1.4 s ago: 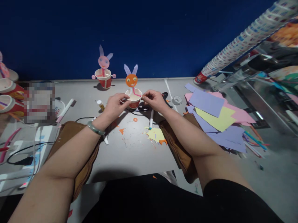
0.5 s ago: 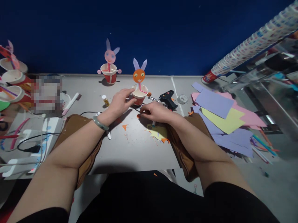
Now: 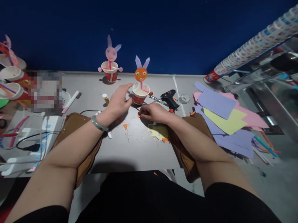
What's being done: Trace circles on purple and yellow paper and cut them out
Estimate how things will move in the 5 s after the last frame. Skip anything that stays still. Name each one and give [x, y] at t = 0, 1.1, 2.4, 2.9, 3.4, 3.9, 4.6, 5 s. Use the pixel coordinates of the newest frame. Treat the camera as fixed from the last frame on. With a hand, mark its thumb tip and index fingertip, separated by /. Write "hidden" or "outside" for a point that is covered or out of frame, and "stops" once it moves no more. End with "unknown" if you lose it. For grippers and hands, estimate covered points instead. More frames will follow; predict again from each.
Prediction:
small orange paper circle: [139, 115] [140, 115] [140, 115] [139, 115] [139, 114] [141, 103] [143, 106] [140, 102]
left hand: [129, 98]/[134, 85] [132, 105]/[133, 106] [133, 113]/[135, 110] [133, 112]/[134, 111] [133, 112]/[134, 112] [134, 107]/[137, 105] [141, 105]/[141, 105] [138, 103]/[137, 103]
right hand: [142, 115]/[140, 114] [145, 100]/[142, 94] [146, 96]/[143, 89] [141, 113]/[140, 113] [140, 112]/[140, 114] [141, 104]/[144, 106] [141, 105]/[144, 107] [140, 101]/[145, 104]

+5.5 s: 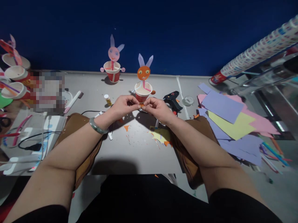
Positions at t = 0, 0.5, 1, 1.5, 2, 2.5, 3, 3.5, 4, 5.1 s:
small orange paper circle: [142, 106] [131, 92] [132, 92] [132, 91] [133, 90] [135, 92] stops
left hand: [142, 107]/[138, 106] [130, 93]/[127, 94] [131, 93]/[129, 94] [131, 94]/[129, 94] [131, 92]/[129, 92] [134, 92]/[129, 94] [134, 92]/[129, 95] [135, 93]/[127, 89] [134, 93]/[128, 88] [136, 92]/[134, 94]
right hand: [140, 107]/[145, 107] [160, 89]/[161, 86] [146, 99]/[146, 89] [144, 96]/[146, 95] [149, 97]/[151, 97] [148, 99]/[151, 99] stops

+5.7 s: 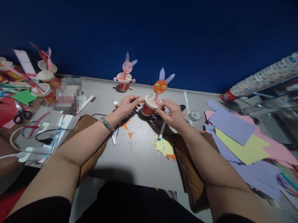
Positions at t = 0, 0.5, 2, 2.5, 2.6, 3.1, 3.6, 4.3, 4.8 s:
paper cup rabbit with orange face: [153, 102] [149, 83] [143, 80] stops
small orange paper circle: [142, 100] [139, 83] [131, 81] hidden hidden hidden hidden hidden hidden
left hand: [143, 99]/[143, 100] [146, 111]/[150, 103] [144, 112]/[150, 110] [143, 120]/[148, 120] [145, 125]/[150, 125] outside outside [101, 150]/[96, 138] [103, 153]/[101, 138]
right hand: [156, 109]/[160, 111] [152, 91]/[155, 91] [174, 96]/[185, 77] unknown

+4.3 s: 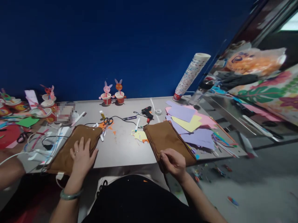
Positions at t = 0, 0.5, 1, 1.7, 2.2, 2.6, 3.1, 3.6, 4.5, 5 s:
yellow paper scrap: [140, 135] [140, 135] [140, 135] [133, 135] [129, 133] [127, 131] [123, 127] [126, 117] [127, 116] [126, 122]
jagged orange paper scrap: [145, 141] [145, 141] [145, 141] [145, 141] [145, 141] [145, 141] [145, 141] [137, 138] [123, 133] hidden
left hand: [94, 147]/[89, 140] [96, 150]/[93, 141] [126, 145]/[131, 140] [127, 136]/[128, 131] [124, 131]/[125, 130] [123, 130]/[123, 124] [131, 162]/[134, 147] [132, 155]/[133, 136] [128, 159]/[128, 137] [122, 145]/[119, 129]
right hand: [163, 153]/[161, 153] [175, 140]/[174, 140] [186, 135]/[186, 137] [164, 137]/[163, 138] [147, 143]/[146, 146] [132, 132]/[130, 124] [128, 125]/[125, 123] [130, 117]/[129, 115] [129, 116]/[130, 115] [129, 120]/[129, 118]

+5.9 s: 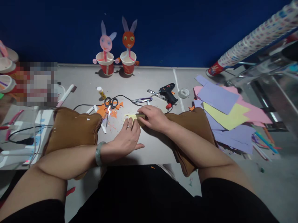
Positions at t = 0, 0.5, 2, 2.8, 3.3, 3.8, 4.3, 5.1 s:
yellow paper scrap: [132, 117] [137, 120] [135, 123] stops
small clear tape roll: [184, 93] [184, 91] [139, 124] [139, 123] [142, 124] stops
left hand: [143, 145]/[138, 124] [144, 144]/[139, 124] [143, 151]/[143, 133] [139, 150]/[141, 132] stops
right hand: [141, 116]/[138, 113] [175, 91]/[183, 89] [142, 128]/[134, 117] [141, 128]/[134, 115] [144, 129]/[135, 115] [148, 128]/[137, 113] [146, 129]/[136, 114] [143, 130]/[134, 116]

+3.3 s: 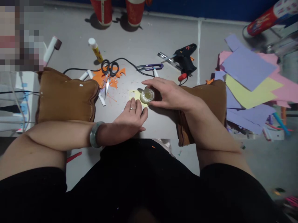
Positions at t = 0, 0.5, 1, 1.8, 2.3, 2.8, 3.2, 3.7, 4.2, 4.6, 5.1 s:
left hand: [141, 126]/[144, 106] [140, 125]/[145, 107] [139, 123]/[146, 107] [139, 125]/[145, 107] [140, 122]/[146, 107] [137, 124]/[146, 107] [137, 123]/[146, 107] [137, 123]/[145, 108] [137, 123]/[146, 108] [139, 122]/[147, 104] [139, 119]/[147, 100]
right hand: [149, 102]/[140, 84] [154, 101]/[142, 81] [151, 102]/[141, 83] [148, 103]/[139, 85] [156, 99]/[142, 82] [160, 94]/[147, 77] [152, 101]/[141, 84] [151, 101]/[139, 84] [150, 102]/[138, 84] [151, 101]/[139, 84] [157, 99]/[145, 78]

